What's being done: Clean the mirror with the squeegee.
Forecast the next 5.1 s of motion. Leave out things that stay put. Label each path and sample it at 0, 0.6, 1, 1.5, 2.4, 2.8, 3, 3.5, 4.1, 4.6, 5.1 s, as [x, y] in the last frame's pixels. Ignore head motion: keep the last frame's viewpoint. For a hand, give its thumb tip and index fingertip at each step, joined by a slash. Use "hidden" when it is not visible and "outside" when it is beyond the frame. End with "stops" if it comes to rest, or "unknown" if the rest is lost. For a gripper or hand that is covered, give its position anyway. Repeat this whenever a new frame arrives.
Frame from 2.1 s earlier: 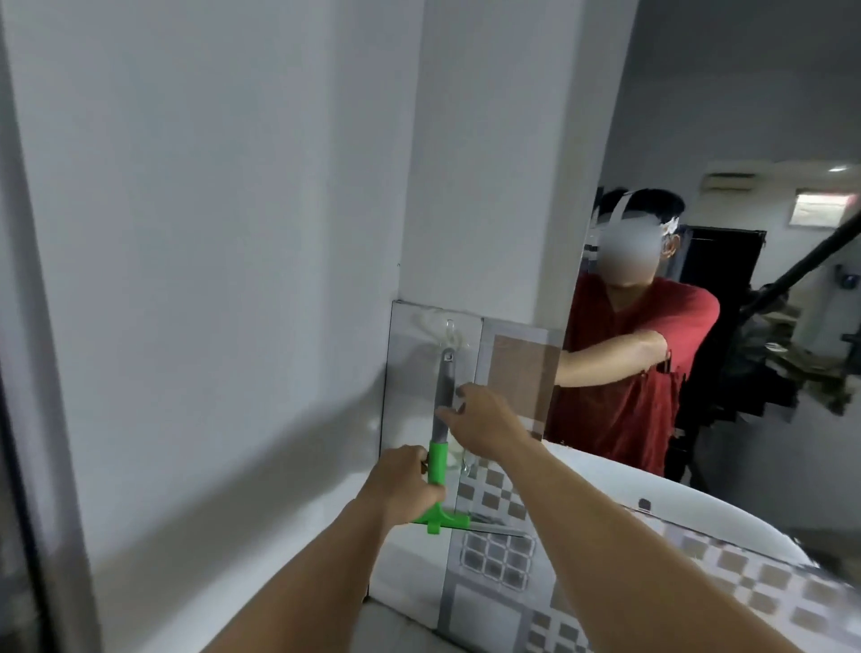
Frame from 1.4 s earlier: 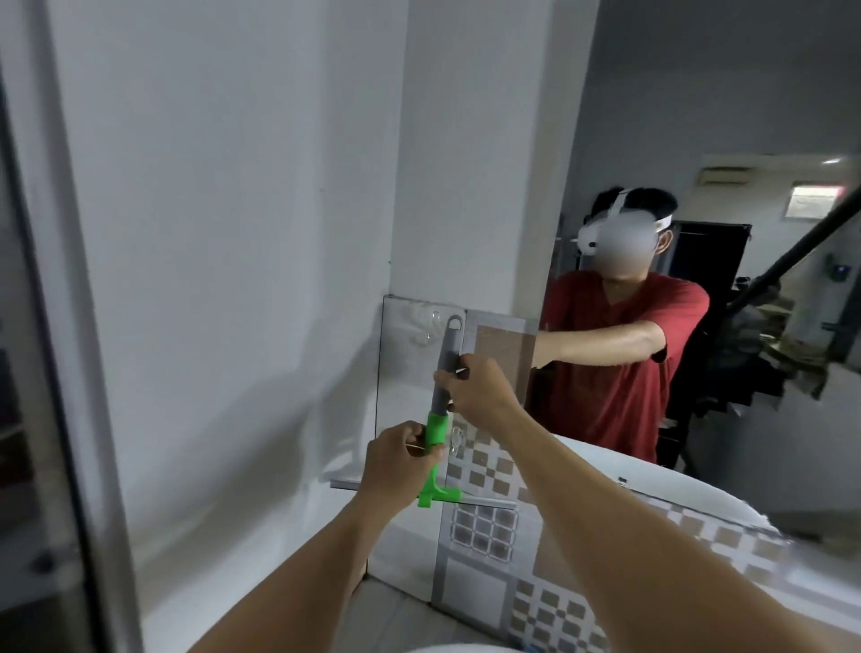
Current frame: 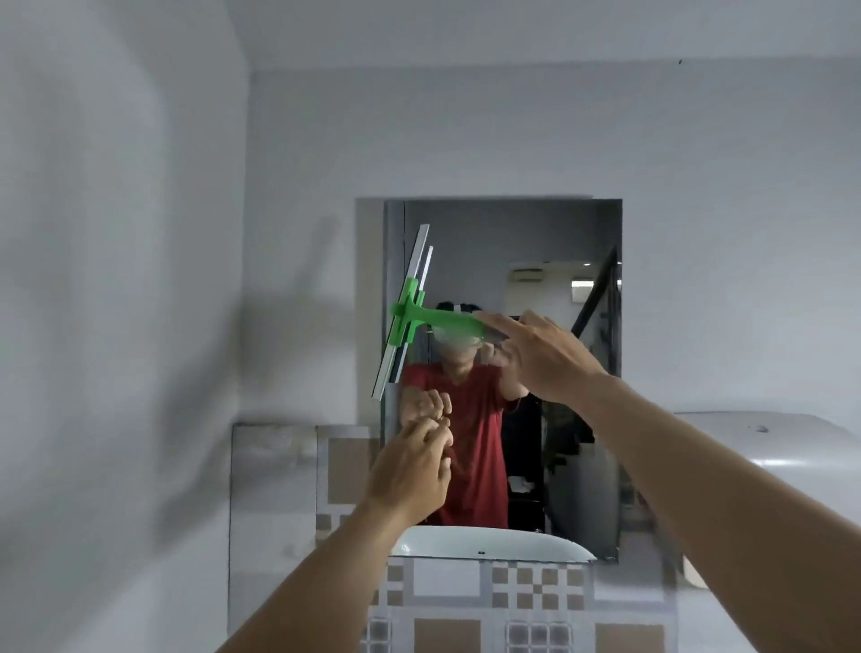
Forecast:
green squeegee with grey handle: [451, 322] [426, 289] [441, 285] [499, 286] [582, 310] [566, 354] [553, 375] [459, 379] [485, 381] [553, 388] [556, 410]
left hand: [447, 454]/[450, 439] [430, 441]/[439, 386] [426, 441]/[441, 389] [428, 447]/[444, 393] [424, 458]/[437, 397] [427, 454]/[433, 400] [418, 466]/[423, 415] [405, 469]/[415, 417] [406, 473]/[409, 426] [417, 443]/[416, 412] [420, 340]/[436, 295]
right hand: [510, 341]/[475, 306] [481, 290]/[441, 261] [500, 281]/[460, 258] [560, 292]/[525, 261] [616, 368]/[607, 316] [567, 419]/[589, 360] [537, 436]/[571, 378] [444, 428]/[475, 383] [547, 441]/[512, 373] [609, 441]/[580, 378] [576, 478]/[581, 413]

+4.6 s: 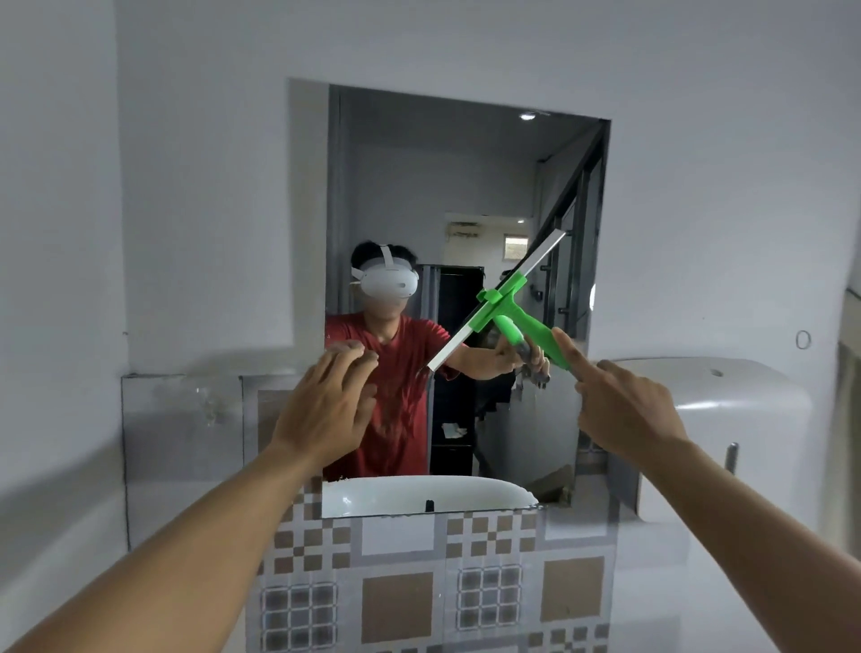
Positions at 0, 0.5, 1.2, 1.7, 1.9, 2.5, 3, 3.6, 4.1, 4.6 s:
green squeegee with grey handle: [533, 330] [532, 355] [427, 406] [403, 385] [409, 395] [484, 410] [541, 436] [517, 485] [441, 507] [405, 508]
left hand: [371, 394]/[369, 358] [375, 273]/[396, 218] [386, 274]/[400, 217] [382, 276]/[396, 218] [380, 276]/[397, 219] [383, 321]/[389, 271] [386, 325]/[396, 268] [382, 332]/[396, 272] [369, 331]/[389, 275] [370, 332]/[389, 276]
right hand: [586, 388]/[566, 319] [548, 427]/[559, 357] [380, 459]/[436, 417] [380, 457]/[420, 400] [424, 474]/[433, 404] [547, 447]/[508, 393] [562, 509]/[569, 436] [501, 556]/[537, 491] [392, 557]/[450, 518] [380, 588]/[428, 524]

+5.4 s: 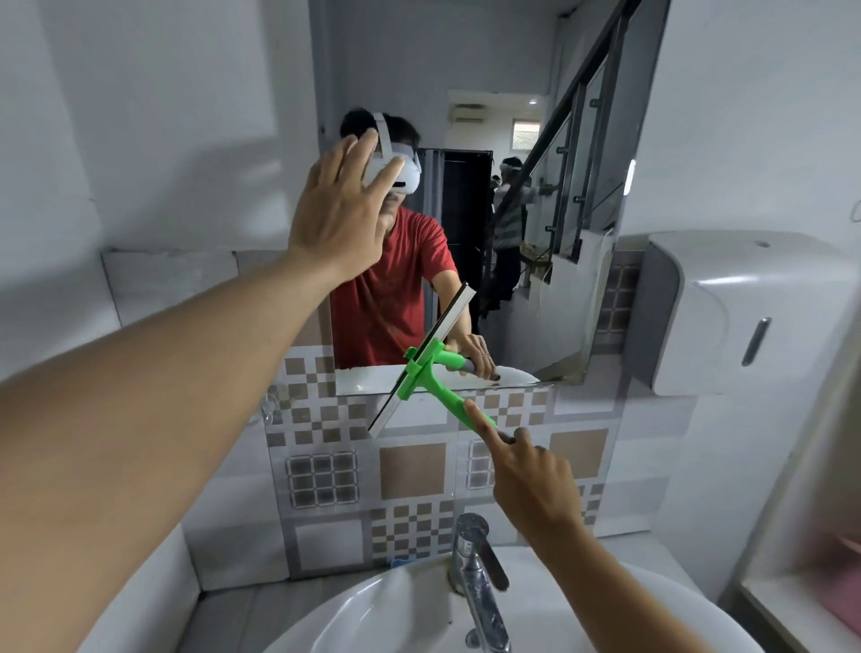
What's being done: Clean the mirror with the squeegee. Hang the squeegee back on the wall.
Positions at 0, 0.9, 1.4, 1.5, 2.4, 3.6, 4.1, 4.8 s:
green squeegee with grey handle: [451, 399] [523, 393] [550, 418] [547, 424] [543, 454] [639, 435] [489, 518] [233, 469]
left hand: [383, 214]/[385, 164] [413, 270]/[422, 206] [412, 268]/[420, 207] [411, 268]/[418, 206] [411, 271]/[421, 210] [658, 441]/[640, 416] [497, 511]/[480, 462] [235, 416]/[234, 409]
right hand: [497, 451]/[479, 396] [586, 449]/[553, 389] [574, 490]/[580, 425] [563, 495]/[575, 430] [562, 531]/[571, 459] [766, 407]/[755, 354] [558, 354]/[580, 248] [228, 351]/[223, 285]

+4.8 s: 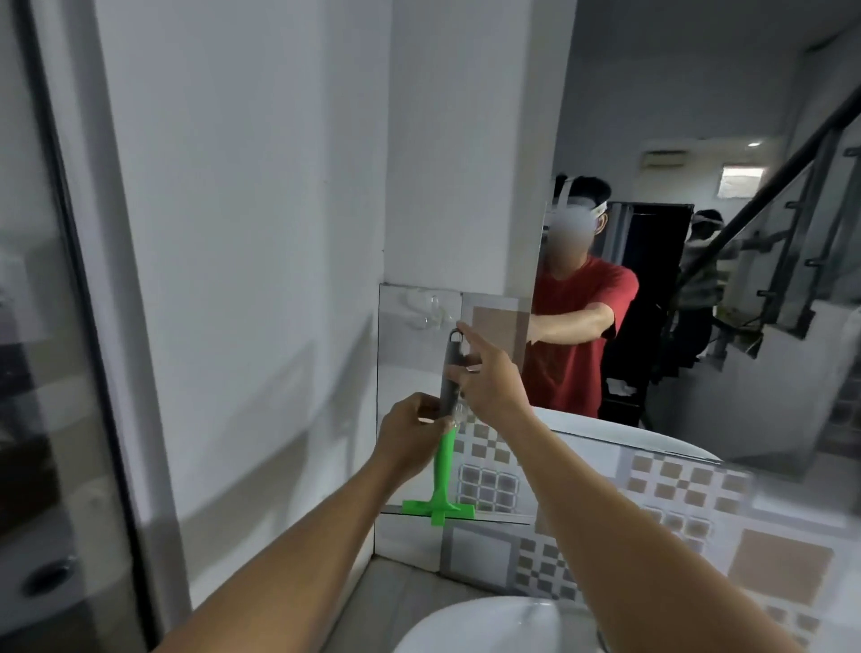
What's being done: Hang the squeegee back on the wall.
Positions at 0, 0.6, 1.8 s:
green squeegee with grey handle: [445, 455] [436, 499] [432, 418]
left hand: [453, 416]/[451, 411] [445, 464]/[442, 459] [435, 378]/[434, 375]
right hand: [456, 367]/[460, 319] [450, 435]/[453, 394] [436, 353]/[437, 318]

